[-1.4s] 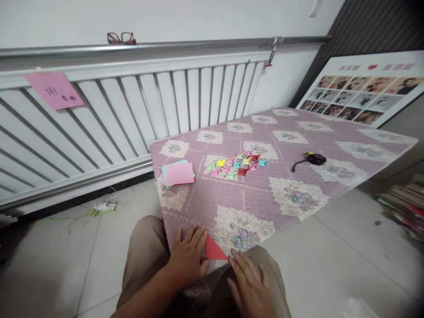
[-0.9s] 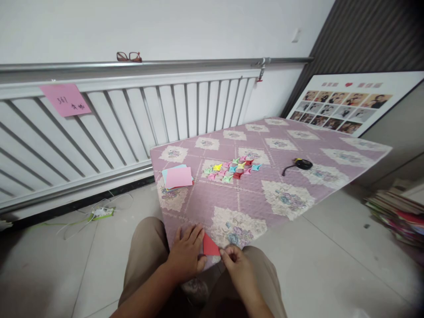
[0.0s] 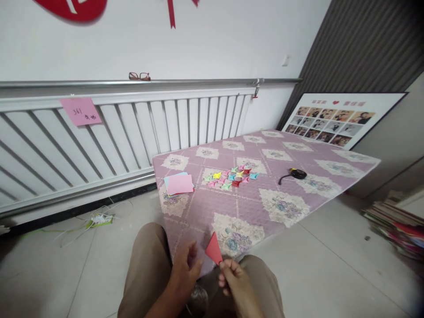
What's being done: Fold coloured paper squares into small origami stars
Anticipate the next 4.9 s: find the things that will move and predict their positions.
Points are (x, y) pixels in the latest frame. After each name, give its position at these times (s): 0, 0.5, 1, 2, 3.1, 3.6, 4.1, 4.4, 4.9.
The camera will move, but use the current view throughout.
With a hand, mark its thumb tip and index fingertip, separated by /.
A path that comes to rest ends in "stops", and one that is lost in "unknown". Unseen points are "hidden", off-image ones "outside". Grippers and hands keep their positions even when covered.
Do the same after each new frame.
red folded paper: (214, 250) (208, 249) (205, 250) (206, 259) (211, 262) (214, 279) (215, 285) (216, 289) (211, 277)
left hand: (201, 258)/(199, 243) (210, 258)/(205, 266) (198, 245)/(196, 255) (206, 259)/(204, 246) (208, 263)/(208, 266) (209, 268)/(210, 271) (205, 265)/(210, 272) (205, 265)/(210, 271) (205, 261)/(209, 269)
right hand: (217, 261)/(221, 271) (210, 265)/(212, 278) (208, 265)/(209, 280) (211, 275)/(213, 280) (208, 273)/(206, 278) (224, 260)/(222, 267) (218, 279)/(214, 279) (215, 274)/(214, 277) (217, 275)/(213, 286)

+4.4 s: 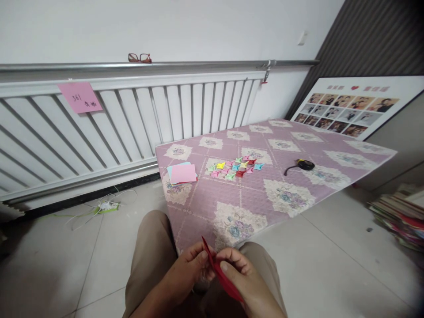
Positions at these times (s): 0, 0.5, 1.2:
red folded paper: (220, 272) (215, 261) (216, 262)

